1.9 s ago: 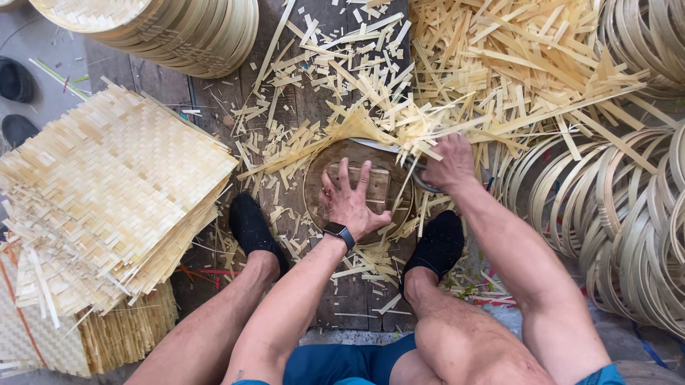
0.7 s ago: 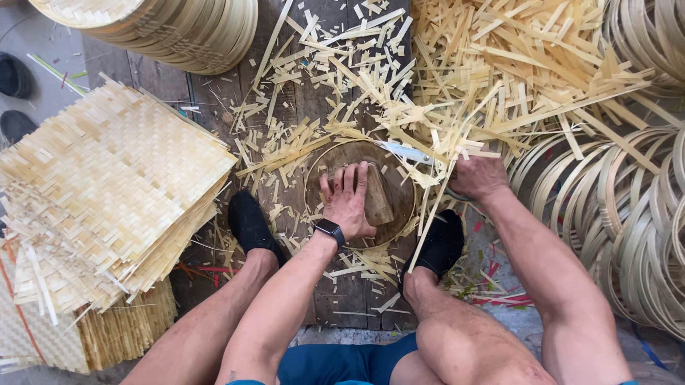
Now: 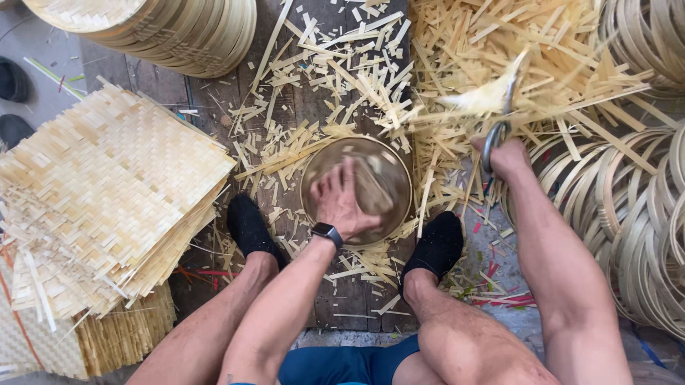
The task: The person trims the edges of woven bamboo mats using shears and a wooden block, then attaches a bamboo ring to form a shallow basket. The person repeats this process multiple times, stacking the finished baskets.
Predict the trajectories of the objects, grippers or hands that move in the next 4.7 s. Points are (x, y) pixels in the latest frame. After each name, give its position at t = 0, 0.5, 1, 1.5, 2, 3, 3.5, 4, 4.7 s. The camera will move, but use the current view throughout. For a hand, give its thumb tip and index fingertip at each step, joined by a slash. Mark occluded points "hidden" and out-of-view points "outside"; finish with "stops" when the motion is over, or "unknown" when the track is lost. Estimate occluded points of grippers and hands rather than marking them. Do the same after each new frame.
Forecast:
metal shears: (503, 118) (472, 143) stops
round wooden block with handle: (356, 190) (371, 196) (371, 196) (370, 197) (371, 182) (361, 172) (385, 161) (422, 190) (364, 178)
shallow round bamboo basket: (356, 192) (369, 194) (372, 199) (369, 197) (371, 182) (360, 172) (366, 155) (330, 158) (338, 180)
ragged bamboo mat offcut: (484, 96) (419, 60) stops
left hand: (380, 228)/(348, 158) (356, 146)/(350, 138) (360, 147)/(355, 143) (326, 176)/(318, 173) (328, 202)/(335, 202) (328, 208)/(331, 211) (351, 201)/(340, 168) (273, 150)/(287, 146) (282, 134)/(289, 138)
right hand: (475, 145)/(492, 161) (416, 175)/(425, 164) (416, 172)/(422, 171) (419, 194)/(421, 192) (419, 199)/(414, 201) (400, 193)/(435, 160) (365, 193)/(417, 140) (451, 207)/(428, 179) (424, 211)/(424, 207)

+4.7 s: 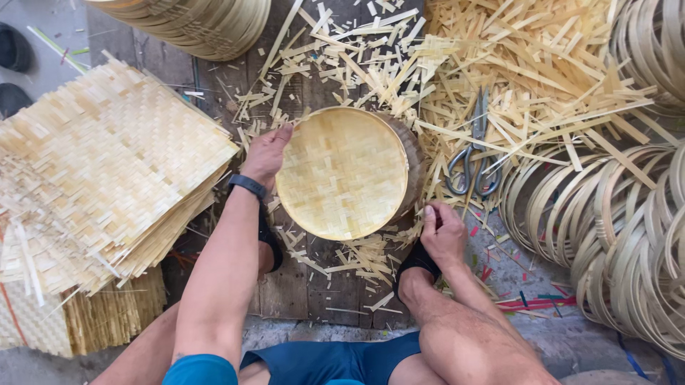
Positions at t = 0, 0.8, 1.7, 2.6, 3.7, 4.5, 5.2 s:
shallow round bamboo basket: (342, 173) (382, 130) outside outside stops
square woven bamboo mat: (120, 155) (120, 155) (120, 155) (128, 147) (372, 168) (378, 167) (378, 167)
thin bamboo ring: hidden hidden hidden hidden hidden outside (453, 211)
left hand: (290, 124)/(296, 128) (347, 195)/(361, 182) outside (174, 175)/(175, 178) (315, 185)/(309, 182) (302, 161)/(278, 142) (319, 155)/(347, 183)
right hand: (426, 209)/(426, 206) (431, 217)/(431, 213) (431, 214)/(431, 209) (430, 213)/(431, 209) (441, 184)/(453, 174) outside (634, 148)/(581, 173)

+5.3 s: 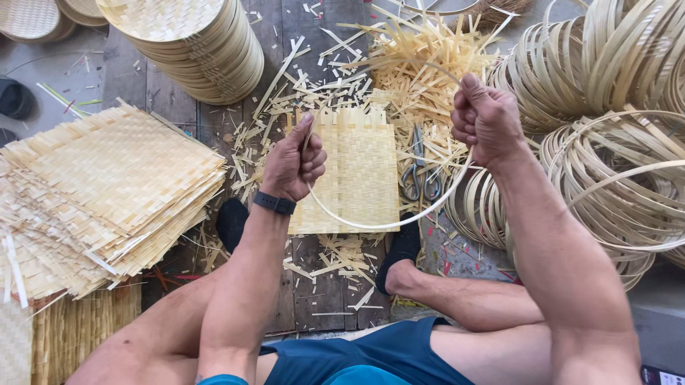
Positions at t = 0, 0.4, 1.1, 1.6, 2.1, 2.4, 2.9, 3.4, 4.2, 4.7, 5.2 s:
square woven bamboo mat: (347, 173) (347, 173) (347, 173) (347, 173) (347, 173) (347, 173) (347, 173) (349, 142) (349, 142) (347, 148) (346, 156)
thin bamboo ring: (390, 142) (348, 104) (346, 137) (344, 168) (343, 166) (343, 165) (344, 167) (350, 159) (349, 157) (347, 161) (346, 165)
left hand: (304, 116)/(313, 145) (264, 128)/(284, 147) (276, 112)/(280, 133) (295, 168)/(291, 158) (295, 167)/(289, 163) (292, 167)/(288, 165) (294, 166)/(290, 165) (344, 115)/(339, 109) (340, 115)/(338, 110) (341, 116)/(337, 123) (344, 119)/(340, 127)
right hand: (469, 78)/(460, 105) (444, 105)/(415, 113) (410, 125)/(403, 136) (389, 164)/(393, 161) (389, 163)/(394, 159) (389, 161)/(394, 159) (390, 163)/(393, 161) (328, 204)/(321, 171) (326, 209)/(322, 176) (331, 152)/(341, 136) (361, 112)/(367, 121)

